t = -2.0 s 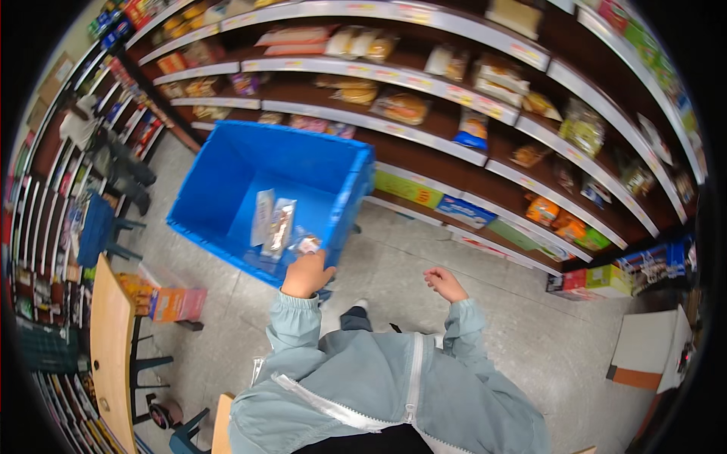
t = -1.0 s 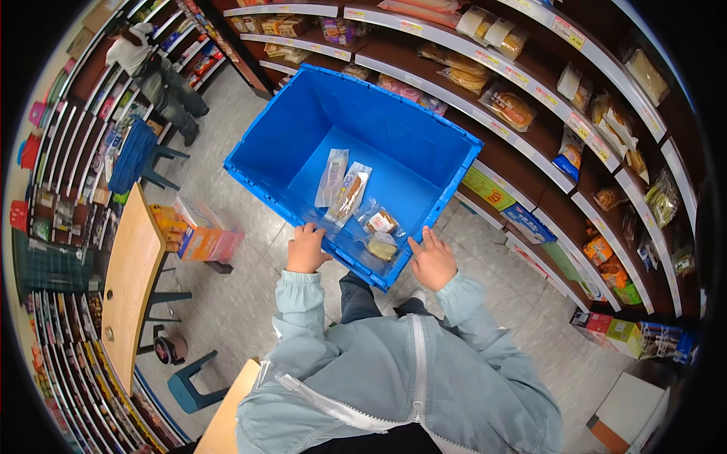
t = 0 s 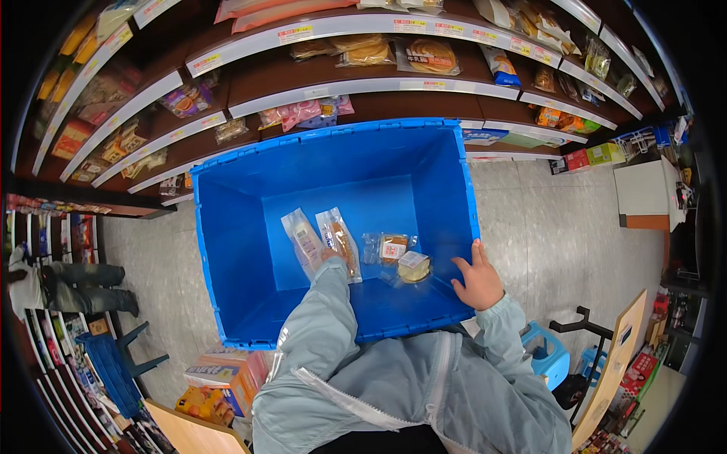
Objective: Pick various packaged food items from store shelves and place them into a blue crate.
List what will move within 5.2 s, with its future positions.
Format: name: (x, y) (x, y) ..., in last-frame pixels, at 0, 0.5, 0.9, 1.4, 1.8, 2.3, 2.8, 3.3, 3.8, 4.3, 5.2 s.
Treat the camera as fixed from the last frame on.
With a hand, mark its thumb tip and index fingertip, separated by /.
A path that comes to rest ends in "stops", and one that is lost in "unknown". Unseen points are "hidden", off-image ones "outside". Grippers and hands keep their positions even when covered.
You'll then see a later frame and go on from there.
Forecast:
long bread roll in white and clear wrapper: (340, 242) (345, 245) (345, 244) (342, 235) (404, 243) (496, 268) (518, 274) (498, 296) (480, 322) (472, 318) (482, 311)
left hand: (345, 250)/(338, 248) (346, 264)/(335, 271) (351, 257)/(339, 262) (338, 240)/(333, 237) (371, 260)/(365, 256) (459, 293)/(454, 287) (466, 326)/(462, 320) (450, 348)/(441, 349) (427, 354)/(415, 351) (403, 343)/(397, 343) (457, 300)/(460, 291)
right hand: (457, 280)/(459, 259) (459, 283)/(459, 259) (464, 280)/(463, 258) (454, 281)/(456, 257) (449, 240)/(466, 211) (515, 261)/(493, 234) (543, 256)/(524, 233) (543, 233)/(532, 215) (525, 260)/(523, 262) (526, 273)/(525, 271) (515, 315)/(519, 314)

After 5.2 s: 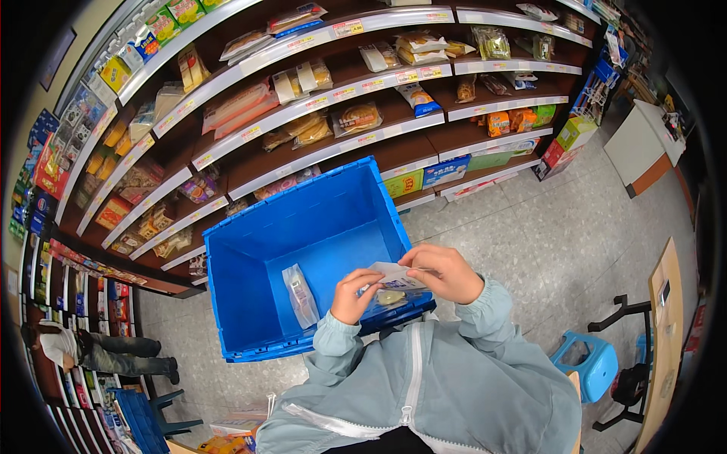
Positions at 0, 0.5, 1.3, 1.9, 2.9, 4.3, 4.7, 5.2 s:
long bread roll in white and clear wrapper: (392, 284) (392, 288) (369, 267) (363, 249) (539, 205) (348, 78) (344, 72) (344, 67)
left hand: (381, 286)/(381, 277) (375, 299)/(362, 289) (360, 299)/(358, 275) (369, 297)/(346, 252) (530, 245)/(520, 212) (343, 98)/(342, 96) (342, 91)/(329, 93) (397, 143)/(392, 143)
right hand: (411, 273)/(419, 273) (422, 278)/(426, 276) (434, 233)/(431, 217) (387, 292)/(395, 243) (551, 231)/(544, 199) (354, 84)/(364, 79) (355, 87)/(352, 71) (406, 115)/(400, 111)

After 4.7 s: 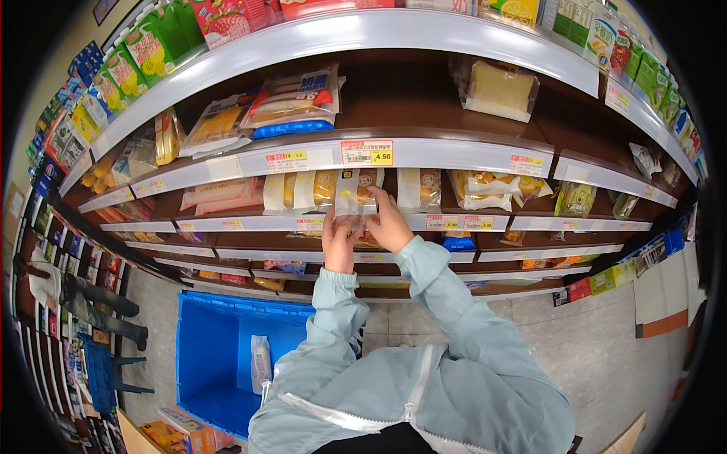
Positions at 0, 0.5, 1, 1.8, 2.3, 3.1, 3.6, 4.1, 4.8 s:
long bread roll in white and clear wrapper: (260, 363) (260, 363) (260, 363) (260, 363) (260, 363) (267, 354) (292, 373) (295, 439) outside
left hand: (346, 221)/(335, 206) (387, 314)/(386, 302) (473, 424)/(477, 404) outside (249, 361)/(241, 361) (275, 373)/(264, 369) (290, 363)/(289, 365) (266, 421)/(285, 418) outside/(306, 442)
right hand: (367, 218)/(373, 189) (419, 273)/(413, 266) (438, 361)/(434, 355) (356, 406)/(359, 381) (364, 408)/(374, 395) (360, 415)/(369, 401) (361, 409)/(374, 396) (333, 433)/(332, 414) outside

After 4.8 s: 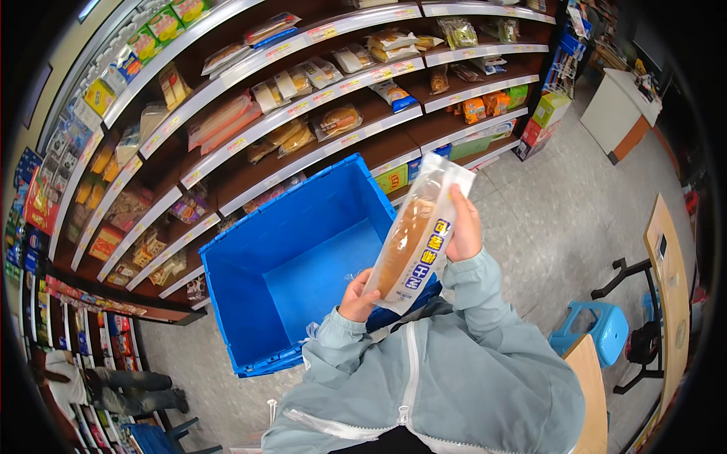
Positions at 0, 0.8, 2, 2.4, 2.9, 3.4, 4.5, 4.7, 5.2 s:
long bread roll in white and clear wrapper: (419, 234) (400, 258) (475, 124) (362, 67) (316, 72) (325, 68) stops
left hand: (382, 293)/(384, 268) (366, 238)/(366, 234) (488, 155)/(460, 136) (368, 87)/(347, 79) (319, 80)/(303, 72) (327, 87)/(322, 84) (468, 244)/(453, 243) (395, 310)/(374, 311) (357, 298)/(345, 299)
right hand: (457, 187)/(440, 187) (443, 276)/(413, 250) (486, 140)/(475, 128) (368, 75)/(361, 67) (325, 80)/(322, 66) (366, 81)/(358, 81) (464, 232)/(455, 238) (453, 249)/(440, 251) (406, 242)/(401, 224)

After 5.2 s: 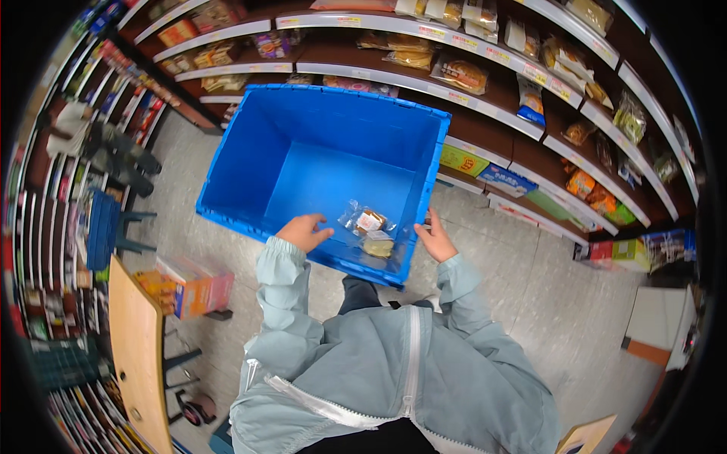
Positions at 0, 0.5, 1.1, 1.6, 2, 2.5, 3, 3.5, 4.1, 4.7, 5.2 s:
small cakes in clear wrappers: (371, 230) (371, 230) (369, 227) (344, 187) (349, 192) (360, 210) (358, 199) (337, 111) (484, 255) (571, 384) (592, 384)
left hand: (331, 232)/(323, 222) (351, 222)/(353, 217) (354, 245)/(362, 239) (345, 182)/(352, 190) (334, 171)/(347, 182) (344, 206)/(361, 219) (349, 184)/(371, 199) (331, 137)/(342, 119) (458, 244)/(471, 214) (548, 358)/(560, 327) (565, 373)/(580, 340)
right hand: (417, 225)/(429, 206) (421, 229)/(433, 211) (423, 231)/(435, 215) (366, 202)/(388, 172) (360, 198)/(369, 194) (371, 213)/(387, 224) (371, 208)/(365, 210) (366, 149)/(377, 138) (467, 274)/(501, 253) (553, 374)/(568, 361) (577, 383)/(581, 372)

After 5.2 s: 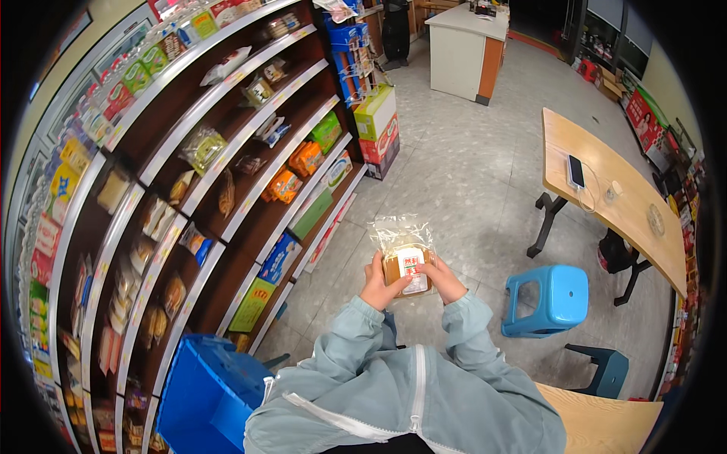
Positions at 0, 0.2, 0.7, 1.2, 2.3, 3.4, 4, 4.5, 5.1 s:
small cakes in clear wrappers: (406, 259) (401, 221) (350, 124) (320, 85) hidden hidden hidden (292, 63) (292, 63)
left hand: (408, 280)/(381, 250) (403, 242)/(380, 216) (353, 143)/(340, 130) (321, 96)/(307, 95) (282, 72)/(279, 72) (321, 86)/(323, 88) (351, 230)/(352, 236) (298, 232)/(298, 234) (255, 322)/(253, 319)
right hand: (418, 265)/(413, 253) (412, 228)/(409, 218) (359, 130)/(358, 129) (327, 86)/(325, 87) (299, 74)/(294, 69) (311, 72)/(308, 69) (394, 172)/(398, 175) (395, 174)/(389, 178) (390, 218)/(386, 216)

